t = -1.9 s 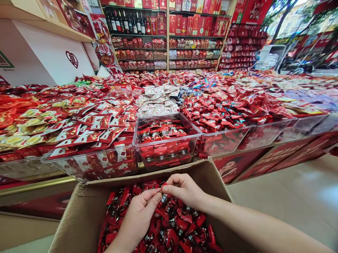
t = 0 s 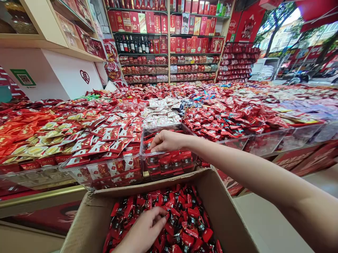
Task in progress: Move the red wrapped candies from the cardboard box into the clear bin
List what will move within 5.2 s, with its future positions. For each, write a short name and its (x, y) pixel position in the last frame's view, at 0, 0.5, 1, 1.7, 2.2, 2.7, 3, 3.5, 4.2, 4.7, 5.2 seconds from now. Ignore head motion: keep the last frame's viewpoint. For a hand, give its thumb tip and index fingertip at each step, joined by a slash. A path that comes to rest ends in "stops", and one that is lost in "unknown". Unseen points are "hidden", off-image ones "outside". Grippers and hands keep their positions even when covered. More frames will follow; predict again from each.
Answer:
red and black wrapped candy: hidden hidden hidden (164, 207) (166, 204) (166, 198) (164, 196) (168, 184) (164, 152) (165, 156) (165, 157)
left hand: (165, 218)/(169, 217) outside/(167, 245) (163, 232)/(164, 230) (161, 197)/(162, 206) (164, 198)/(163, 194) (162, 198)/(159, 191) (162, 198)/(161, 192) (160, 197)/(157, 190) (161, 201)/(160, 198) (163, 204)/(162, 201) (165, 208)/(166, 207)
right hand: (153, 153)/(150, 154) (151, 150)/(152, 151) (160, 193)/(155, 192) (167, 197)/(171, 209) (169, 208)/(164, 192) (172, 189)/(172, 196) (173, 192)/(166, 184) (177, 177)/(175, 177) (164, 149)/(161, 148) (165, 149)/(165, 152) (161, 148)/(163, 150)

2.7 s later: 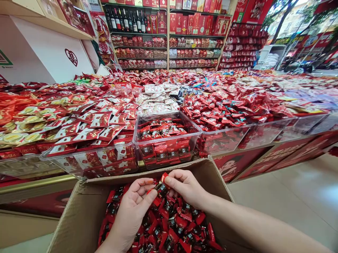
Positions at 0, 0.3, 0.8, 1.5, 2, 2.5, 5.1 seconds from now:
red and black wrapped candy: (161, 186) (159, 185) (163, 173) (159, 141) (160, 146) (160, 147) (160, 149)
left hand: (156, 188)/(152, 181) (156, 188)/(155, 182) (153, 187)/(151, 180) (154, 191)/(154, 187) (157, 193)/(156, 190) (159, 197)/(160, 196) (155, 231)/(161, 226)
right hand: (166, 179)/(166, 186) (167, 182)/(161, 174) (172, 167)/(170, 167) (158, 137)/(156, 137) (159, 138)/(159, 141) (156, 137)/(158, 139) (181, 240)/(176, 222)

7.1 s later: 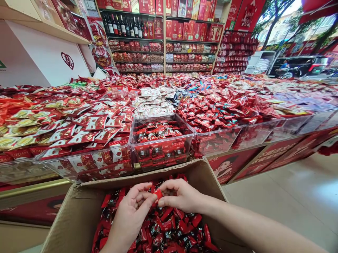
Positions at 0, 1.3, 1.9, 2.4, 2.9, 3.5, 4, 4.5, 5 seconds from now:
red and black wrapped candy: (157, 195) (167, 143) (168, 145) (168, 148) (168, 148) (168, 148) hidden hidden hidden
left hand: (154, 194)/(151, 185) (151, 194)/(153, 191) (153, 196)/(155, 195) (142, 231)/(149, 214) (150, 225)/(154, 224) (157, 193)/(157, 195) (161, 200)/(165, 191) (154, 191)/(153, 179) (155, 193)/(154, 185)
right hand: (159, 206)/(157, 201) (170, 138)/(172, 138) (171, 140)/(170, 141) (167, 135)/(166, 136) unknown

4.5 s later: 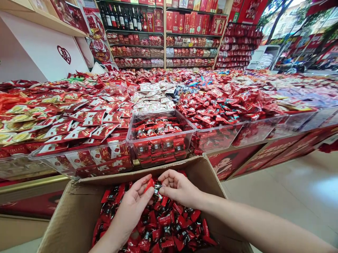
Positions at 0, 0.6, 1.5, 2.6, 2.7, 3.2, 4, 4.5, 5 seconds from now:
red and black wrapped candy: (155, 188) (155, 188) (178, 125) (179, 137) (179, 137) (180, 141) (180, 141) hidden hidden
red and black wrapped candy: hidden hidden hidden hidden hidden hidden (149, 198) (145, 187) (145, 184)
left hand: (152, 187)/(151, 175) (153, 189)/(153, 181) (151, 189)/(152, 184) (154, 195)/(156, 191) (154, 195)/(156, 191) (154, 235)/(160, 218) (152, 195)/(154, 185) (144, 181)/(144, 174) (141, 180)/(142, 173)
right hand: (159, 192)/(160, 181) (159, 194)/(158, 186) (181, 125)/(177, 125) (184, 130)/(180, 132) (184, 130)/(180, 131) (164, 224)/(173, 215) (152, 211)/(155, 200) (148, 195)/(151, 187) (150, 193)/(153, 187)

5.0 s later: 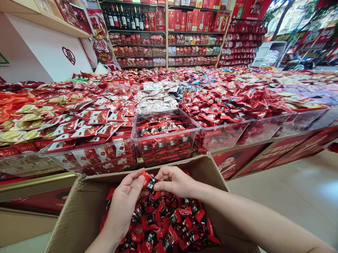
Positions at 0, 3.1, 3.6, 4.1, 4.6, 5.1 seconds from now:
red and black wrapped candy: hidden hidden hidden (158, 194) (162, 187) (160, 185)
right hand: (154, 191)/(157, 186) (169, 118)/(170, 121) (158, 171)/(162, 171) (159, 203)/(161, 196) (162, 175)/(166, 186) (163, 178)/(158, 178)

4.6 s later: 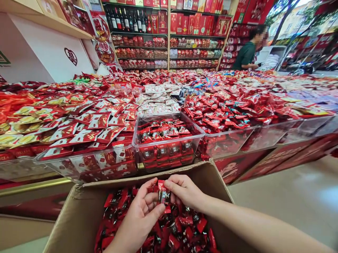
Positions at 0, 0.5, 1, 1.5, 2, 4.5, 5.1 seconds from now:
red and black wrapped candy: (164, 196) (163, 194) (159, 194) (162, 124) (142, 138) hidden hidden
red and black wrapped candy: hidden hidden hidden hidden hidden (151, 212) (158, 200)
left hand: (164, 201)/(158, 180) (163, 200)/(162, 192) (162, 201)/(158, 194) (159, 209)/(161, 206) (156, 210)/(158, 207) (161, 213)/(161, 205) (166, 211)/(165, 189)
right hand: (164, 184)/(168, 195) (166, 188)/(160, 186) (163, 193)/(167, 198) (168, 133)/(164, 130) (144, 139)/(145, 139) (156, 217)/(157, 205) (159, 192)/(164, 194)

